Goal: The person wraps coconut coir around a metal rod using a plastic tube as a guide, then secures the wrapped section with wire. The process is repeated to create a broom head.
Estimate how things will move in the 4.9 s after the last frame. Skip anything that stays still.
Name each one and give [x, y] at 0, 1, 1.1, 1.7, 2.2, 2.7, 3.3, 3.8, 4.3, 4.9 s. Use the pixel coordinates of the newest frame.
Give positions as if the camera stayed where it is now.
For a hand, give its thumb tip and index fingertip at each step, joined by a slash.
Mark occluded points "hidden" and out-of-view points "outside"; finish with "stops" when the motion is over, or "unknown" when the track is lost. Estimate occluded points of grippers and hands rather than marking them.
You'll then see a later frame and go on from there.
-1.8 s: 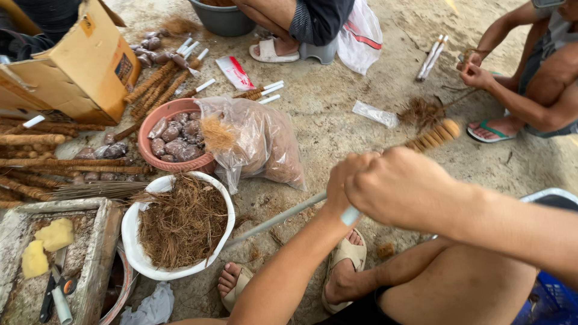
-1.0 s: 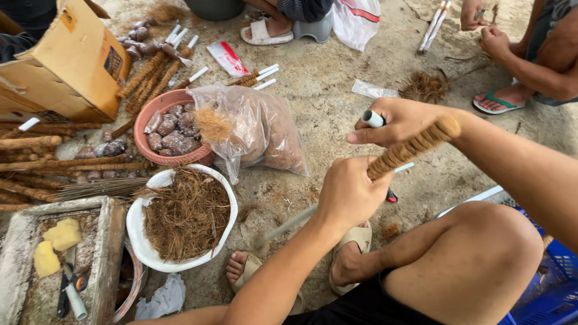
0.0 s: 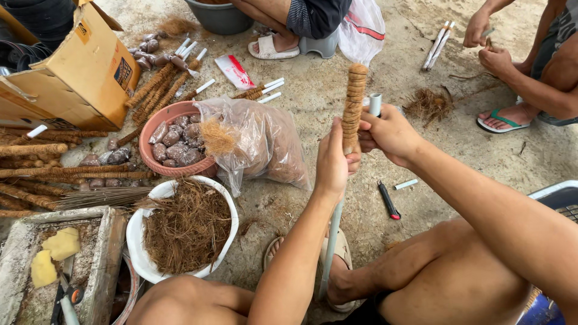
long grey rod with coir-wrapped end: [341, 185] [353, 166] [354, 164] [352, 155] [346, 152] [339, 153] [344, 155] [344, 166] [341, 166] [321, 169]
short plastic tube with black band: [375, 107] [395, 126] [388, 123] [363, 121] [339, 133] [330, 151] [330, 179] [347, 236] [348, 266] [332, 218]
left hand: [335, 121]/[366, 129] [347, 124]/[345, 105] [350, 125]/[345, 107] [366, 135]/[350, 115] [345, 131]/[343, 126] [330, 147]/[341, 157] [338, 169]/[344, 183] [377, 229]/[355, 238] [384, 263]/[354, 265] [343, 224]/[323, 195]
right hand: [355, 115]/[368, 129] [378, 128]/[391, 123] [371, 129]/[385, 112] [361, 123]/[368, 112] [352, 87]/[382, 54] [333, 87]/[359, 85] [340, 84]/[363, 84] [343, 81]/[363, 82] [348, 76]/[362, 81] [356, 158]/[347, 140]

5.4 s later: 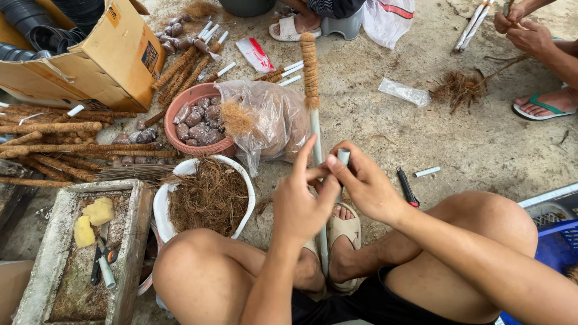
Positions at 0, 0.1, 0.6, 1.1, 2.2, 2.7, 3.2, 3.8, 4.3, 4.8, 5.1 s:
long grey rod with coir-wrapped end: [317, 149] [317, 149] [320, 162] [315, 153] [307, 148] [317, 147] [315, 151] stops
short plastic tube with black band: [341, 168] [347, 166] [411, 168] [412, 195] [421, 178] [436, 178] [404, 135] [368, 87] [303, 104] [315, 95] [329, 78]
tuft of light brown coconut coir: [238, 117] [238, 117] [238, 117] [238, 117] [238, 117] [238, 117] [238, 117] [216, 104] [277, 100] [276, 105] [302, 93]
left hand: [330, 180]/[312, 142] [313, 147]/[306, 129] [338, 50]/[332, 84] [320, 43]/[320, 80] [311, 64]/[313, 93] [328, 61]/[325, 87] [200, 106]/[198, 105] [205, 94]/[206, 96] [252, 95]/[249, 98] [216, 83]/[222, 85] [138, 70]/[146, 67]
right hand: [329, 161]/[330, 166] [336, 158]/[334, 163] [383, 162]/[391, 168] [384, 187]/[391, 187] [394, 172]/[409, 193] [408, 172]/[430, 197] [440, 129]/[454, 120] [341, 85]/[351, 78] [273, 125]/[276, 81] [292, 109]/[306, 110] [310, 92]/[314, 94]

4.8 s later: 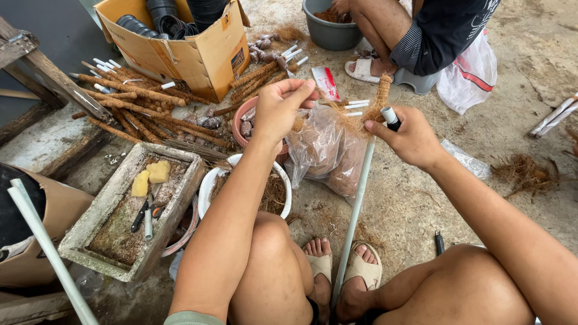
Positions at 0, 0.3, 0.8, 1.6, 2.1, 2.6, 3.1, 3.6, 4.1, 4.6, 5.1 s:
short plastic tube with black band: [391, 119] [406, 109] [447, 123] [439, 133] [443, 108] [446, 122] [440, 117] [429, 121] [437, 116] [454, 111] [449, 111]
tuft of light brown coconut coir: [354, 117] [377, 115] [413, 126] [409, 141] [403, 96] [419, 104] [409, 101] [407, 109] [410, 125] [423, 118] [422, 110]
left hand: [314, 85]/[317, 88] [265, 59]/[270, 59] [248, 117]/[230, 109] [291, 71]/[289, 70] [376, 79]/[380, 85] [409, 118]/[387, 115] [419, 105]/[420, 104] [421, 112]/[428, 98] [410, 108]/[433, 92] [429, 124]/[421, 64] [414, 98]/[412, 84]
right hand: [366, 125]/[377, 130] [385, 116]/[387, 119] [422, 132]/[422, 134] [417, 140]/[422, 150] [419, 106]/[416, 111] [418, 122]/[429, 127] [412, 117]/[423, 126] [404, 128]/[409, 128] [410, 117]/[418, 125] [423, 108]/[425, 111] [419, 109]/[415, 103]

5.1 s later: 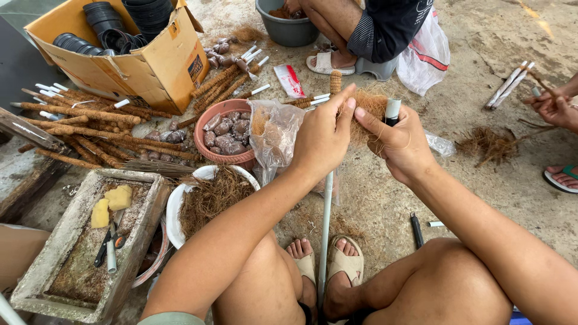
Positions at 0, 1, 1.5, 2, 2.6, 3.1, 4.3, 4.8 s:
short plastic tube with black band: [391, 113] [395, 107] [390, 110] [380, 118] [391, 112] [390, 108] [397, 109] [394, 113]
tuft of light brown coconut coir: [367, 113] [375, 106] [364, 114] [358, 132] [362, 123] [364, 111] [364, 120] [362, 117]
left hand: [355, 102]/[353, 86] [364, 110]/[355, 73] [356, 101]/[356, 93] [359, 110]/[374, 98] [350, 102]/[352, 71] [352, 105]/[350, 109] [348, 106]/[357, 79] [357, 111]/[357, 112]
right hand: [361, 114]/[357, 107] [365, 100]/[362, 104] [363, 113]/[359, 109] [356, 125]/[351, 123] [360, 118]/[354, 108] [357, 115]/[356, 110] [366, 117]/[359, 110] [358, 127]/[355, 118]

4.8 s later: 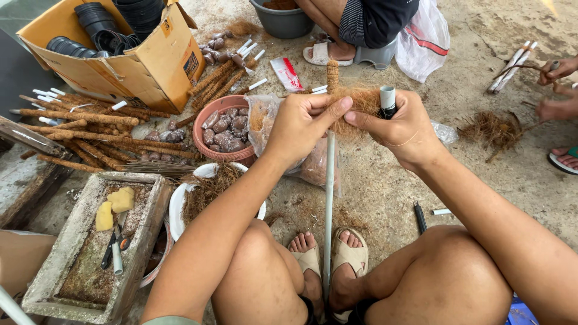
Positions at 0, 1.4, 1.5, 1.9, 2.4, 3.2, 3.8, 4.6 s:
short plastic tube with black band: [387, 103] [373, 115] [377, 108] [376, 102] [383, 102] [381, 108] [387, 100] [383, 106]
tuft of light brown coconut coir: [355, 108] [339, 120] [344, 110] [346, 115] [353, 116] [350, 119] [342, 109] [349, 128]
left hand: [349, 103]/[350, 104] [351, 112]/[359, 99] [351, 103]/[361, 91] [342, 101]/[356, 77] [350, 110]/[363, 92] [344, 109]/[354, 104] [339, 101]/[345, 101] [350, 108]/[366, 91]
right hand: [352, 119]/[348, 110] [350, 134]/[348, 133] [349, 124]/[364, 131] [348, 111]/[349, 114] [352, 109]/[349, 106] [345, 128]/[345, 120] [347, 119]/[356, 116] [353, 120]/[350, 116]

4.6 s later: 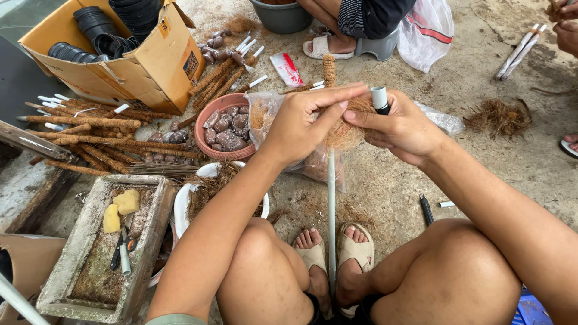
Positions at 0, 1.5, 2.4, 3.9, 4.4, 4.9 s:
short plastic tube with black band: [380, 101] [381, 100] [392, 95] [392, 97] [397, 90] [393, 89]
tuft of light brown coconut coir: [346, 125] [346, 125] [355, 104] [353, 113] [341, 93] [335, 95]
left hand: [346, 105]/[362, 86] [343, 107]/[355, 90] [349, 103]/[361, 87] [347, 96]/[346, 87] [330, 91]/[335, 85] [324, 91]/[331, 87]
right hand: [350, 116]/[347, 113] [353, 110]/[345, 111] [352, 109]/[355, 112] [357, 98]/[359, 113] [359, 93]/[361, 89] [358, 91]/[359, 83]

